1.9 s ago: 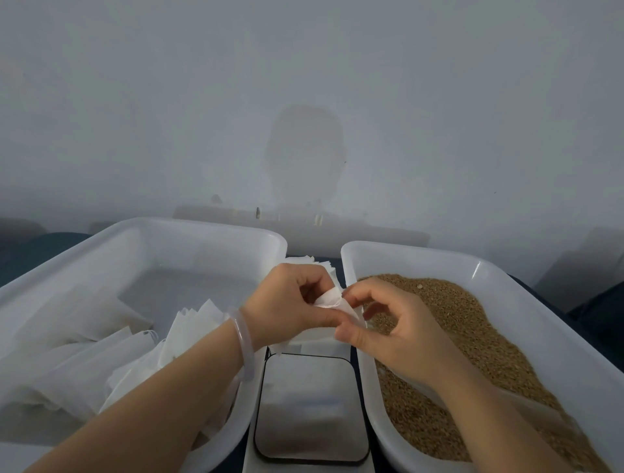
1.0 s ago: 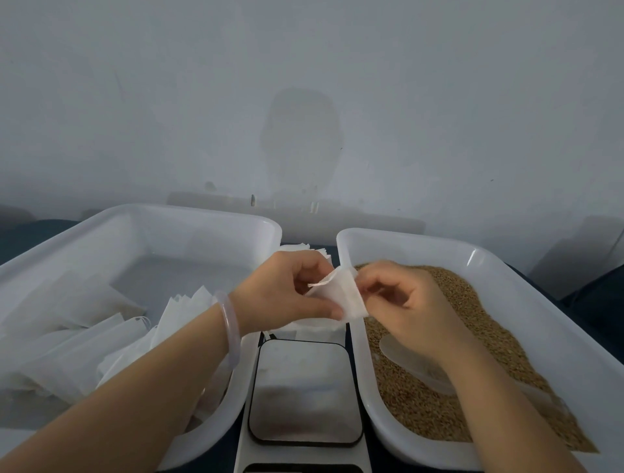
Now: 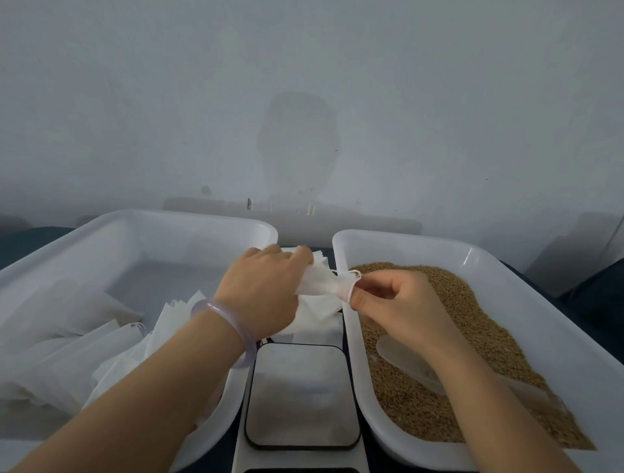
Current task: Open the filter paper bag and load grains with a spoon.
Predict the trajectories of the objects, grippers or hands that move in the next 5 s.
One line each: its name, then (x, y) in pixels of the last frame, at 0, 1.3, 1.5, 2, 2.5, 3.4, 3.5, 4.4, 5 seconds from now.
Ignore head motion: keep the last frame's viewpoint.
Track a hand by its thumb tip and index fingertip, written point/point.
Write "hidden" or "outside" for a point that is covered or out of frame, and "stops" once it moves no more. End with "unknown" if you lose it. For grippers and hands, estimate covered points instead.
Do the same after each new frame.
white filter paper bag: (320, 283) (324, 281) (325, 282) (324, 282) (322, 280) (400, 285) (407, 285) (418, 300) (429, 320)
clear plastic scoop: (444, 376) (447, 310) (439, 312) (420, 340) (417, 348) (433, 342) (436, 340) (522, 297) (520, 305)
left hand: (299, 284)/(312, 241) (335, 307)/(330, 272) (332, 307)/(330, 278) (335, 308)/(331, 277) (336, 305)/(337, 272) (411, 305)/(404, 288) (412, 304)/(408, 287) (432, 320)/(411, 302) (458, 330)/(436, 315)
right hand: (337, 286)/(339, 292) (477, 343)/(480, 321) (480, 336)/(456, 314) (455, 361)/(437, 335) (455, 353)/(436, 334) (470, 343)/(452, 322) (470, 341)/(453, 320) (580, 301)/(555, 273) (571, 304)/(550, 285)

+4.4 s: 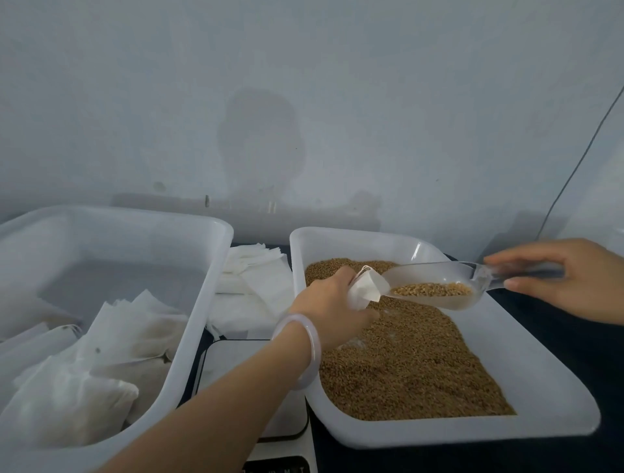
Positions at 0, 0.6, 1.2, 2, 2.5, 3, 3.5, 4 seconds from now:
white filter paper bag: (364, 292) (372, 310) (372, 310) (370, 310) (353, 299) (355, 290) (358, 296) (366, 308)
clear plastic scoop: (450, 284) (449, 291) (438, 293) (433, 275) (434, 308) (383, 354) (448, 283) (437, 280)
left hand: (377, 310)/(357, 294) (397, 317)/(379, 305) (406, 331)/(372, 308) (401, 323)/(362, 299) (373, 274)/(357, 283) (396, 306)/(348, 279) (392, 313)/(357, 282) (399, 333)/(365, 293)
right hand: (500, 287)/(478, 261) (492, 289)/(473, 272) (476, 282)/(455, 270) (465, 252)/(445, 240) (476, 315)/(456, 288) (411, 357)/(399, 342) (492, 297)/(474, 275) (491, 269)/(464, 252)

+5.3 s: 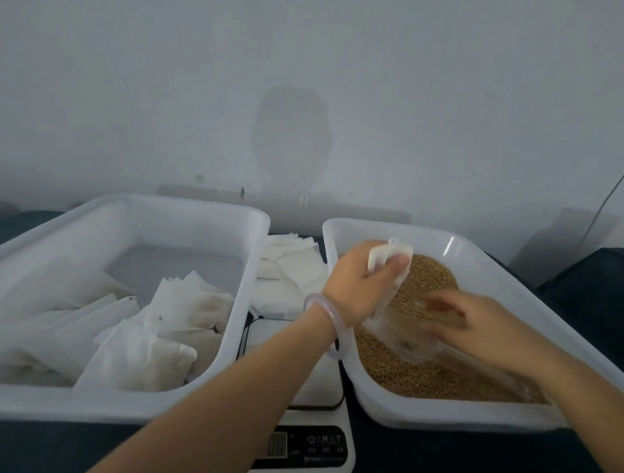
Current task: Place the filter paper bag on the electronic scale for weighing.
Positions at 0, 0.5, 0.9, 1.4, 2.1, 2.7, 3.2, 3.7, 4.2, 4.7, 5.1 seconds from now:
white filter paper bag: (388, 270) (303, 292) (300, 322) (293, 329) (293, 332) (293, 332) (291, 329) (314, 274) (310, 262) (295, 258) (294, 259)
clear plastic scoop: (429, 345) (429, 345) hidden hidden hidden hidden hidden hidden (416, 340) (409, 334) (416, 339)
left hand: (405, 253)/(403, 267) (325, 261)/(342, 245) (297, 328)/(295, 318) (305, 336)/(308, 314) (308, 339)/(308, 311) (306, 338)/(308, 311) (295, 322)/(298, 312) (313, 331)/(314, 307) (314, 310)/(310, 300) (308, 310)/(311, 284) (309, 310)/(310, 284)
right hand: (415, 326)/(410, 295) (305, 308)/(303, 291) (299, 332)/(314, 314) (292, 347)/(304, 323) (290, 351)/(302, 314) (291, 351)/(302, 316) (299, 337)/(304, 328) (324, 278)/(323, 274) (448, 374)/(448, 355) (440, 336)/(426, 315) (450, 332)/(438, 314)

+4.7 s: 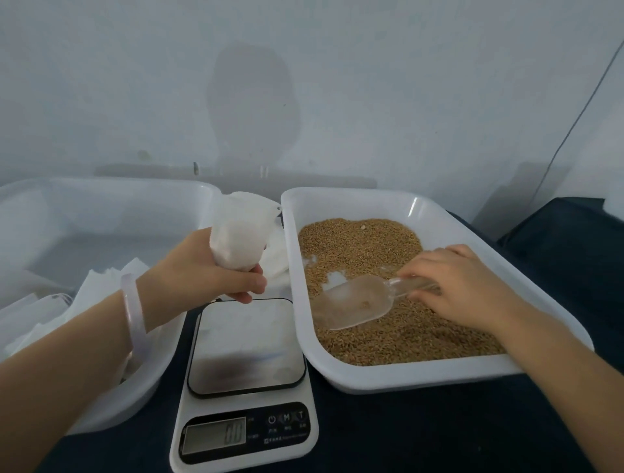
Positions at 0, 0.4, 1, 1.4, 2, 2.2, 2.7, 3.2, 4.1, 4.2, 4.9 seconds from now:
white filter paper bag: (241, 232) (240, 233) (330, 249) (340, 258) (340, 257) (339, 257) (314, 246) (250, 231) (257, 299) (255, 301) (250, 306)
clear plastic scoop: (371, 299) (378, 303) (469, 227) (453, 227) (441, 206) (441, 205) (447, 210) (382, 310) (360, 325) stops
left hand: (260, 286)/(262, 258) (262, 286)/(262, 258) (325, 275)/(323, 250) (326, 274)/(326, 251) (331, 271)/(327, 248) (329, 270)/(326, 247) (317, 274)/(309, 254) (272, 278)/(264, 261) (250, 287)/(248, 280) (249, 288)/(249, 280) (249, 295)/(252, 273)
right hand: (402, 297)/(389, 278) (412, 293)/(400, 276) (515, 227)/(497, 210) (498, 206)/(483, 192) (492, 169)/(463, 151) (494, 169)/(461, 151) (502, 203)/(492, 189) (391, 305)/(387, 280) (254, 292)/(265, 284) (254, 295)/(266, 287) (245, 311)/(256, 284)

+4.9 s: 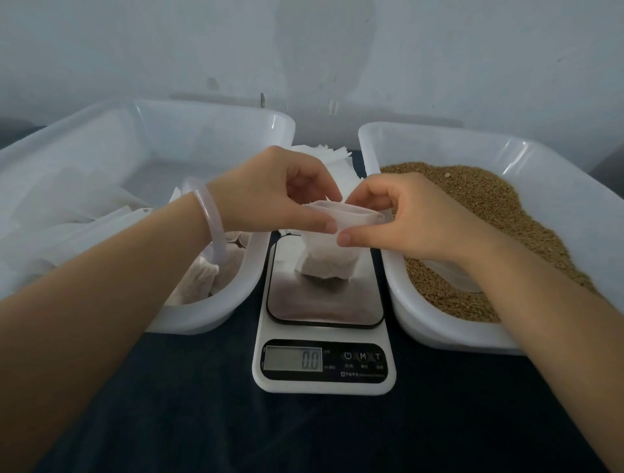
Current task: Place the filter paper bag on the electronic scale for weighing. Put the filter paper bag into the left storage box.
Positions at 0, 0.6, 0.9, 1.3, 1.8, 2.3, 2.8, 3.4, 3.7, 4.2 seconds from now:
white filter paper bag: (334, 240) (335, 239) (335, 239) (334, 235) (188, 114) (117, 158) (84, 201) stops
left hand: (335, 228)/(340, 204) (337, 230)/(339, 206) (337, 230)/(339, 206) (336, 239)/(329, 229) (165, 113)/(169, 124) (94, 140)/(85, 128) (313, 186)/(326, 180) (306, 200)/(321, 203) (292, 194)/(316, 201) (292, 195)/(314, 203)
right hand: (332, 244)/(342, 218) (330, 246)/(334, 207) (331, 245)/(334, 209) (333, 220)/(334, 221) (342, 191)/(340, 178) (345, 193)/(341, 183) (346, 193)/(337, 182) (318, 193)/(332, 198) (314, 214)/(312, 210) (326, 210)/(318, 205)

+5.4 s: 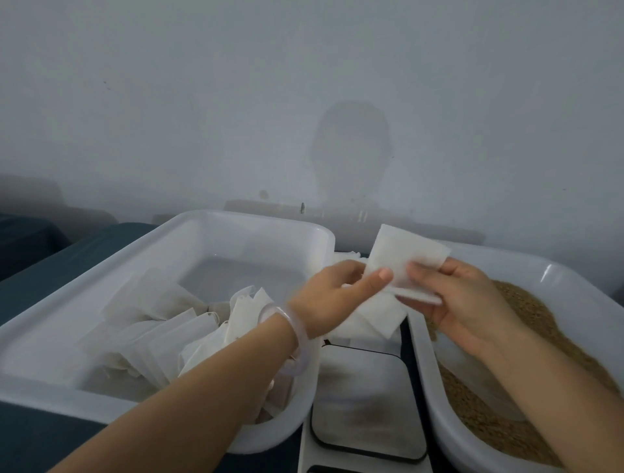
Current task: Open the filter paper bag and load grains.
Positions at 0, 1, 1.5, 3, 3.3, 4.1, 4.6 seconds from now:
white filter paper bag: (405, 263) (363, 289) (371, 313) (375, 313) (370, 308) (401, 292) (386, 318)
left hand: (393, 272)/(381, 288) (386, 297)/(360, 294) (393, 319)/(376, 302) (399, 340)/(396, 309) (398, 343)/(405, 322) (385, 312)/(373, 270) (399, 363)/(405, 337)
right hand: (403, 271)/(397, 265) (404, 278)/(400, 260) (381, 300)/(386, 306) (382, 337)/(394, 294) (379, 342)/(388, 311) (414, 298)/(419, 317) (409, 309)/(408, 341)

